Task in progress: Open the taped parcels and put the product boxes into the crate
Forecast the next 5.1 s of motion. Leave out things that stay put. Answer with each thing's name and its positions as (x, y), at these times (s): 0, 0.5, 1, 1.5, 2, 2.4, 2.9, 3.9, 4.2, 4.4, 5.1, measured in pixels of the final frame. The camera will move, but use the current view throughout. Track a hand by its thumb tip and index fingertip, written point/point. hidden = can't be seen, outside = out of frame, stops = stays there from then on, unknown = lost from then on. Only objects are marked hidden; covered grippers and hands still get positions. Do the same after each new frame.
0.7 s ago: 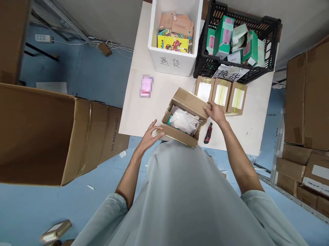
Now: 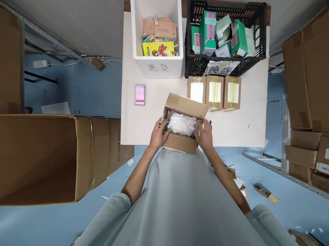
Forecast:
green and pink product box: (170, 126) (172, 135) (176, 133) (173, 131) (181, 122) (191, 122) (195, 116) (202, 105) (203, 103) (207, 100) (207, 96)
left hand: (170, 130)/(168, 121) (166, 135)/(168, 125) (167, 134)/(169, 125) (167, 135)/(169, 125) (169, 134)/(169, 121) (178, 131)/(179, 110) (188, 139)/(186, 115) (195, 123)/(186, 106) (200, 120)/(188, 103) (196, 113)/(188, 105) (203, 119)/(191, 110)
right hand: (196, 129)/(196, 121) (172, 133)/(168, 132) (180, 130)/(178, 129) (172, 130)/(170, 125) (182, 132)/(185, 118) (186, 133)/(195, 117) (202, 130)/(217, 88) (233, 97)/(228, 87) (232, 93)/(224, 88) (239, 84)/(231, 78) (234, 75)/(230, 67)

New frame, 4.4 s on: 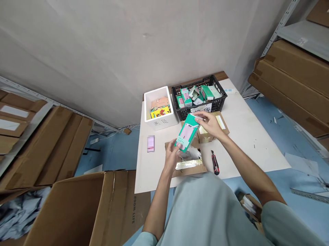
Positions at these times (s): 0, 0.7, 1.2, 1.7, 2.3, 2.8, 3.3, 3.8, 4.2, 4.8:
green and pink product box: (188, 133) (186, 130) (187, 130) (187, 129) (186, 129) (188, 132) (184, 128) (183, 127) (188, 141) (198, 133)
left hand: (181, 143)/(178, 139) (186, 146)/(179, 142) (187, 152)/(182, 145) (184, 150)/(178, 145) (188, 150)/(176, 142) (185, 153)/(184, 150) (191, 149)/(177, 144) (167, 139)/(168, 140) (172, 131)/(172, 131) (199, 142)/(194, 130)
right hand: (194, 119)/(192, 116) (187, 115)/(188, 112) (190, 117)/(189, 113) (190, 115)/(194, 112) (189, 116)/(191, 112) (191, 117)/(193, 113) (188, 116)/(190, 112) (192, 129)/(190, 124) (197, 153)/(193, 150) (202, 122)/(204, 113)

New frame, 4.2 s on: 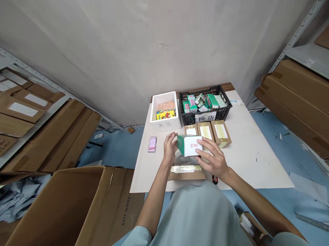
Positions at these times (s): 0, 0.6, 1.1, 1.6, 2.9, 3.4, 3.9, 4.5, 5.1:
taped brown cardboard parcel: (187, 167) (187, 167) (187, 167) (187, 167) outside hidden hidden hidden hidden
green and pink product box: (189, 146) (200, 138) (208, 96) (213, 93) stops
left hand: (175, 133)/(175, 134) (200, 147)/(196, 135) (207, 100)/(204, 96) (165, 142)/(163, 141) outside outside (251, 229)/(245, 216) (186, 169)/(186, 165) (191, 145)/(189, 146)
right hand: (197, 157)/(193, 153) (205, 127)/(208, 119) (206, 96)/(205, 96) (212, 143)/(213, 143) outside outside outside/(264, 239) (208, 166)/(208, 166) (197, 153)/(200, 152)

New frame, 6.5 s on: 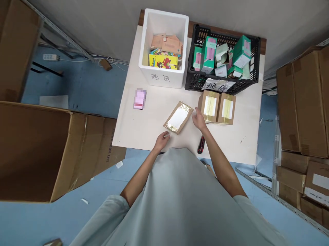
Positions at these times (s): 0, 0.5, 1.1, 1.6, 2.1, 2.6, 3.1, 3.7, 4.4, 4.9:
taped brown cardboard parcel: (178, 118) (177, 130) (176, 130) (176, 130) (170, 137) (171, 136) (173, 135) (170, 135) (174, 137) (176, 138)
left hand: (169, 135)/(168, 131) (167, 143)/(165, 133) (163, 132)/(163, 126) (163, 139)/(164, 131) (157, 145)/(158, 139) (158, 141)/(159, 133) (158, 144)/(160, 134) (157, 134)/(158, 132) (161, 142)/(162, 135) (165, 149)/(170, 143)
right hand: (190, 115)/(193, 107) (191, 137)/(192, 128) (188, 135)/(193, 129) (180, 142)/(185, 136) (177, 151)/(182, 143) (182, 142)/(187, 136) (182, 147)/(184, 139) (183, 140)/(184, 138) (188, 144)/(190, 144) (191, 144)/(191, 144)

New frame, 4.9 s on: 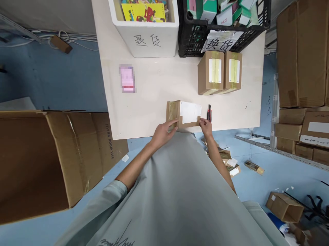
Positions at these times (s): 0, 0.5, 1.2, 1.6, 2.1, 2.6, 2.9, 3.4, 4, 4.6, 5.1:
taped brown cardboard parcel: (184, 114) (172, 113) (167, 114) (176, 115) (175, 120) (182, 113) (190, 114) (190, 114) (190, 114) (184, 117) (179, 117)
taped brown cardboard parcel: (212, 72) (212, 72) (212, 72) (212, 72) (212, 72) (212, 72) (212, 72) (211, 72) (196, 67) stops
taped brown cardboard parcel: (233, 72) (233, 72) (233, 72) (233, 72) (233, 72) (233, 72) (233, 72) (232, 71) (217, 67) stops
red and black utility knife: (209, 113) (209, 113) (209, 113) (209, 113) (209, 113) (209, 113) (209, 113) (209, 113) (209, 113) (207, 117) (190, 121)
left hand: (177, 128)/(180, 120) (157, 123)/(159, 118) (151, 120)/(151, 119) (161, 123)/(159, 118) (160, 133)/(159, 132) (164, 126)/(164, 126) (169, 103)/(166, 98) (207, 85)/(200, 81) (183, 93)/(178, 88) (169, 119)/(165, 113) (168, 121)/(170, 115)
right hand: (199, 118)/(198, 119) (185, 119)/(185, 121) (177, 120)/(177, 121) (190, 119)/(192, 121) (191, 131)/(192, 131) (194, 125)/(194, 124) (221, 107)/(222, 105) (230, 84)/(229, 80) (207, 101)/(213, 96) (205, 118)/(208, 119) (190, 124)/(187, 117)

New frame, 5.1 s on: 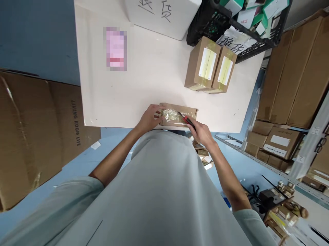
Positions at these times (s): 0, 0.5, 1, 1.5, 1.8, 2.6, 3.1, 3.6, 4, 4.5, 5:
taped brown cardboard parcel: (178, 115) (176, 116) (176, 116) (178, 117) (183, 117) (197, 117) (208, 115) (197, 117) (196, 116) (186, 117) (185, 117)
red and black utility knife: (188, 121) (177, 120) (173, 119) (190, 119) (200, 121) (214, 118) (212, 113) (203, 113) (206, 114) (202, 117) (185, 132)
left hand: (164, 117)/(166, 109) (164, 118)/(166, 109) (164, 118)/(166, 109) (164, 117)/(165, 109) (166, 117)/(166, 110) (175, 120)/(171, 114) (198, 122)/(188, 106) (185, 120)/(176, 104) (187, 121)/(182, 105) (174, 110)/(170, 103) (179, 113)/(177, 108)
right hand: (188, 125)/(186, 116) (179, 124)/(173, 114) (183, 122)/(171, 113) (198, 125)/(188, 116) (211, 127)/(199, 118) (221, 122)/(213, 116) (211, 114)/(205, 116) (201, 115)/(195, 117) (204, 116)/(198, 117) (202, 119)/(197, 114) (185, 136)/(186, 124)

